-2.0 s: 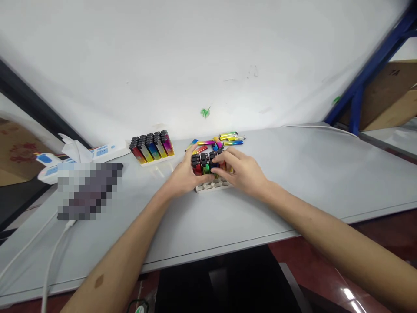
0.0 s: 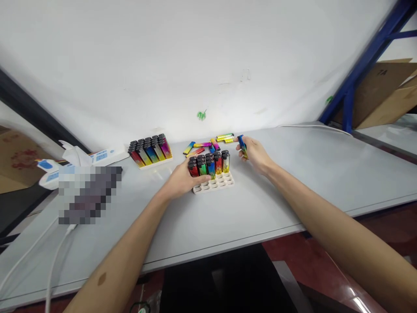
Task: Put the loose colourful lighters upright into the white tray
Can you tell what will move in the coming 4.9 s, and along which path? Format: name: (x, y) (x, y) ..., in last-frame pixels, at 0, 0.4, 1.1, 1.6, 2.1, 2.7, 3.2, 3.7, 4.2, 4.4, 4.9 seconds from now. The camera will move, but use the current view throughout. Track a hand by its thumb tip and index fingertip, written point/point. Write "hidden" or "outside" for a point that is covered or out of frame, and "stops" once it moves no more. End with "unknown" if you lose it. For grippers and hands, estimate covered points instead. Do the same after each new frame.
blue and yellow lighter: (243, 147) (242, 149) (244, 148) (244, 149) (242, 149) (225, 160) (220, 167) stops
right hand: (239, 136)/(236, 142) (235, 134)/(233, 144) (240, 138)/(246, 152) (240, 139)/(246, 154) (240, 131)/(235, 149) (222, 153)/(228, 154) (217, 165)/(222, 162) (218, 163)/(222, 159) (217, 164)/(220, 159) (216, 166)/(220, 161) (215, 166)/(219, 163)

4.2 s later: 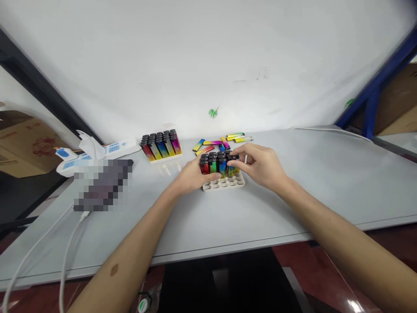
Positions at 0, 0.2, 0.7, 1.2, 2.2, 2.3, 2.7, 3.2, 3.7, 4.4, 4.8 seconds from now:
silver and gold lighter: (244, 139) (244, 139) (244, 139) (244, 139) (246, 143) (247, 144) (253, 146) (258, 146) (256, 147) (254, 147) (251, 147)
right hand: (228, 162)/(232, 158) (227, 164)/(232, 159) (227, 164)/(230, 162) (251, 143)/(251, 142) (249, 148)/(252, 146) (248, 143)/(252, 142) (251, 131)/(246, 144) (259, 123)/(252, 145) (250, 139)/(258, 149) (249, 139)/(256, 150) (250, 130)/(248, 148)

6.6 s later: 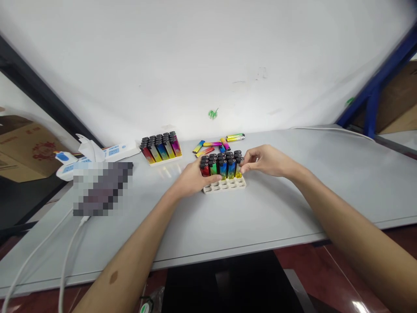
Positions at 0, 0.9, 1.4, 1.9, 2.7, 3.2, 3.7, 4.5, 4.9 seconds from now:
silver and gold lighter: (235, 138) (234, 139) (246, 151) (254, 155) (250, 155) (253, 148) (255, 146) (258, 149) (257, 150)
green and yellow lighter: (237, 135) (232, 137) (239, 148) (244, 148) stops
left hand: (222, 177)/(213, 159) (223, 178)/(216, 160) (225, 178)/(216, 157) (224, 178)/(216, 156) (214, 182)/(212, 166) (213, 180)/(211, 162) (216, 183)/(211, 168) (222, 183)/(213, 167) (221, 183)/(214, 166)
right hand: (238, 171)/(246, 169) (239, 143)/(235, 136) (250, 153)/(245, 148) (250, 158)/(250, 154) (249, 149)/(251, 145) (245, 150)/(250, 148) (255, 135)/(254, 155) (254, 136)/(264, 156) (255, 142)/(265, 157)

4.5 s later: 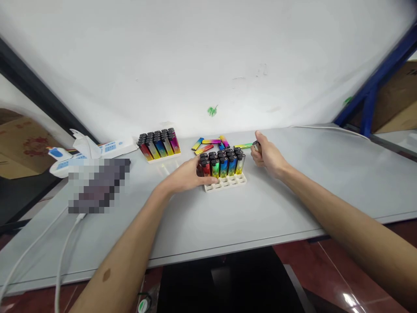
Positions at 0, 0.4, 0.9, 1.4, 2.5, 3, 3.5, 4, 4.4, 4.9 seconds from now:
silver and gold lighter: (257, 147) (256, 148) (257, 149) (253, 161) (209, 174) stops
green and yellow lighter: (245, 145) (245, 145) (245, 145) (245, 145) (245, 145) (245, 145) (248, 150) (258, 145) (252, 148) (254, 149)
left hand: (221, 181)/(212, 165) (220, 181)/(213, 164) (220, 180)/(211, 165) (211, 182)/(209, 168) (210, 187)/(216, 168) (215, 186)/(214, 170) (217, 188)/(213, 169) (222, 179)/(213, 151) stops
right hand: (253, 134)/(262, 154) (254, 140)/(264, 155) (254, 138)/(262, 156) (249, 151)/(255, 161) (204, 178)/(212, 174) (239, 143)/(237, 135) (252, 154)/(255, 152) (254, 131)/(253, 140) (250, 132)/(244, 145) (251, 140)/(255, 153)

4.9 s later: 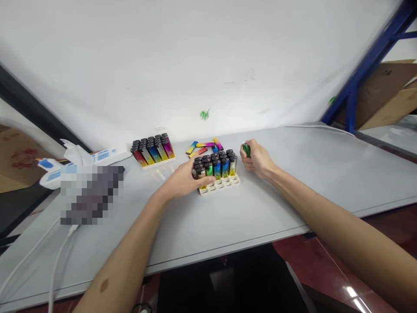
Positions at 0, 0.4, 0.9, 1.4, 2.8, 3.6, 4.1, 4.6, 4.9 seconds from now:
green and yellow lighter: (246, 150) (245, 151) (244, 151) (239, 153) (209, 173) stops
magenta and gold lighter: (205, 144) (205, 144) (205, 144) (205, 144) (205, 144) (230, 148) (242, 139) (241, 142) (237, 143)
magenta and gold lighter: (218, 144) (218, 144) (218, 144) (218, 144) (218, 144) (235, 151) hidden hidden hidden
blue and yellow lighter: (215, 149) (215, 149) (215, 149) (215, 149) (215, 149) (230, 154) (242, 154) stops
right hand: (243, 141)/(247, 155) (241, 141)/(246, 156) (244, 134)/(237, 153) (242, 136)/(242, 142) (238, 135)/(236, 137) (232, 156)/(229, 150) (243, 139)/(240, 139) (238, 139)/(241, 142) (234, 141)/(232, 148)

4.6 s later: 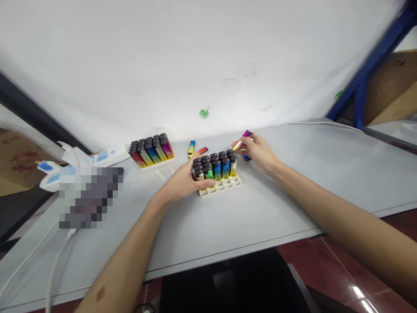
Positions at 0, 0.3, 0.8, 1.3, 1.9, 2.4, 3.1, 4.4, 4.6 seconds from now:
magenta and gold lighter: (242, 141) (238, 142) (241, 151) (241, 152) (238, 143) (239, 159) (220, 171) stops
left hand: (216, 184)/(210, 153) (217, 183)/(212, 153) (217, 183)/(212, 153) (217, 183)/(211, 154) (216, 182)/(211, 155) (217, 182)/(203, 148) (222, 186)/(200, 139) (220, 180)/(202, 143) (220, 179)/(203, 143)
right hand: (239, 138)/(242, 141) (235, 140)/(233, 148) (238, 141)/(245, 155) (238, 143)/(245, 156) (231, 143)/(239, 148) (238, 142)/(242, 147) (215, 177)/(219, 167) (250, 149)/(262, 159) (248, 150)/(261, 160)

